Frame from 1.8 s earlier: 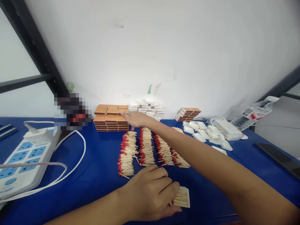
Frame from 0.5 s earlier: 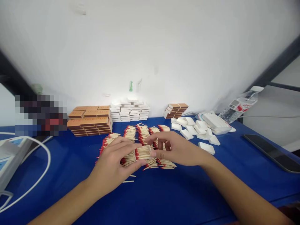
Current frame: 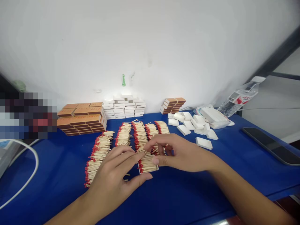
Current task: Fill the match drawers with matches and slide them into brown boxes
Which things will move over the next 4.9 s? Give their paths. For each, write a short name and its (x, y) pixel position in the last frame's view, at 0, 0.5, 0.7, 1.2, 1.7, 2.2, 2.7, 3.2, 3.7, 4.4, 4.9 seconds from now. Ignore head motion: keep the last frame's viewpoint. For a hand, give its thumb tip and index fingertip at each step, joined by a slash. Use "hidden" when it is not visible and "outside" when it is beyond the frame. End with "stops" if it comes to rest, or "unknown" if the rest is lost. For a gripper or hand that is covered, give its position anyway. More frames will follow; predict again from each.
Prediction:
white drawer filled with matches: (148, 163) (158, 178) (158, 181) (178, 163) (175, 150) (172, 148) (175, 144) (183, 165) (177, 155) (178, 161) (155, 112)
left hand: (149, 174)/(148, 154) (164, 194)/(158, 165) (164, 196)/(159, 168) (161, 196)/(157, 172) (158, 197)/(155, 176) (154, 196)/(154, 178) (154, 194)/(156, 180) (153, 194)/(157, 181) (153, 196)/(157, 184) (151, 193)/(155, 185) (149, 194)/(154, 187)
right hand: (151, 163)/(145, 154) (178, 191)/(158, 177) (178, 199)/(160, 182) (190, 173)/(174, 163) (181, 150)/(171, 144) (179, 150)/(168, 139) (181, 148)/(173, 138) (193, 173)/(180, 155) (185, 163)/(174, 148) (183, 167)/(174, 151) (154, 114)/(152, 113)

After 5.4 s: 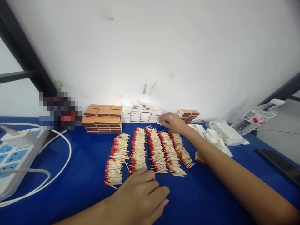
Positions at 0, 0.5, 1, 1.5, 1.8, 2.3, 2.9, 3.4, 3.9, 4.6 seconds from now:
white match drawer: (186, 133) (185, 133) (168, 120) (167, 121) (167, 121) (166, 123) (169, 122) stops
white match drawer: (197, 142) (197, 142) (197, 142) hidden hidden hidden (196, 142) (168, 118) stops
left hand: (166, 199)/(169, 195) (168, 202)/(169, 198) (171, 204)/(169, 201) (170, 205)/(168, 202) (170, 204)/(167, 204) (170, 204)/(169, 203) (171, 205)/(170, 205) (169, 204)/(168, 204) (169, 201)/(167, 201) (170, 203)/(165, 203)
right hand: (161, 124)/(159, 124) (186, 135)/(186, 135) (173, 123)/(172, 124) (174, 121)/(172, 123) (170, 121)/(169, 123) (162, 124)/(165, 126) (196, 141)/(205, 142) (173, 120)/(173, 122) (176, 119)/(176, 121) (180, 122)/(180, 125)

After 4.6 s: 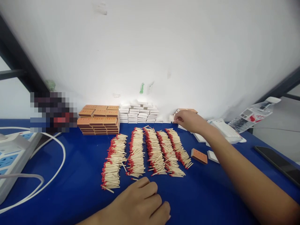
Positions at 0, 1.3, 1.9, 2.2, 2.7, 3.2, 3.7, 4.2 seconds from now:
white match drawer: (172, 118) (159, 119) (159, 119) (159, 119) (159, 119) hidden hidden hidden
white match drawer: hidden hidden hidden (192, 128) (177, 120) (161, 117) stops
right hand: (178, 122)/(179, 125) (161, 120)/(161, 121) (174, 118)/(174, 121) (191, 129)/(192, 130) (176, 122)/(176, 124) (161, 118)/(161, 121) (187, 121)/(191, 126) (196, 127)/(199, 130)

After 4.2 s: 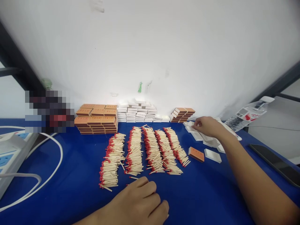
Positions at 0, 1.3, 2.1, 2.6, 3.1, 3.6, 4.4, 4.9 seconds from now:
white match drawer: (193, 127) (171, 118) (162, 117) (160, 117) (161, 117) (165, 117) (165, 117) hidden
white match drawer: hidden hidden hidden hidden hidden (188, 127) (180, 131) (164, 114)
left hand: (167, 206)/(164, 206) (166, 204)/(162, 205) (162, 205)/(161, 206) (162, 202)/(159, 207) (162, 205)/(162, 206) (167, 207)/(164, 208) stops
right hand: (193, 126)/(196, 129) (170, 118)/(168, 119) (164, 118)/(162, 120) (158, 120)/(158, 121) (160, 121)/(157, 118) (191, 128)/(197, 130) (181, 133)/(181, 134) (170, 115)/(168, 117)

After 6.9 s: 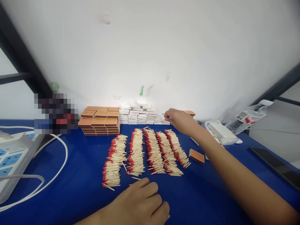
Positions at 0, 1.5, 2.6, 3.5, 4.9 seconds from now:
white match drawer: hidden hidden (197, 139) (160, 113) (160, 115)
left hand: (168, 207)/(163, 208) (165, 205)/(159, 206) (168, 207)/(162, 209) (161, 204)/(157, 208) (167, 207)/(161, 208)
right hand: (169, 119)/(169, 123) (160, 117)/(160, 119) (192, 136)/(197, 137) (164, 115)/(162, 116) (181, 117)/(179, 120)

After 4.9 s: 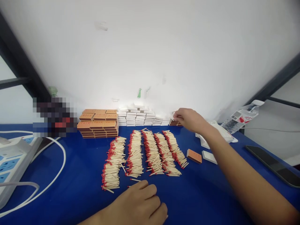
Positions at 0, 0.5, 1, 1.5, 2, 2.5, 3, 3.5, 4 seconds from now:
white match drawer: (172, 116) (167, 116) stops
white match drawer: hidden hidden (199, 134) (200, 128) (166, 113) stops
white match drawer: hidden hidden hidden hidden hidden hidden hidden (198, 134) (185, 119)
right hand: (178, 118)/(176, 121) (171, 117)/(169, 117) (195, 135)/(208, 137) (196, 127)/(196, 128) (168, 114)/(168, 116) (169, 115)/(167, 117) (172, 115)/(168, 114) (194, 130)/(200, 133) (186, 122)/(185, 123)

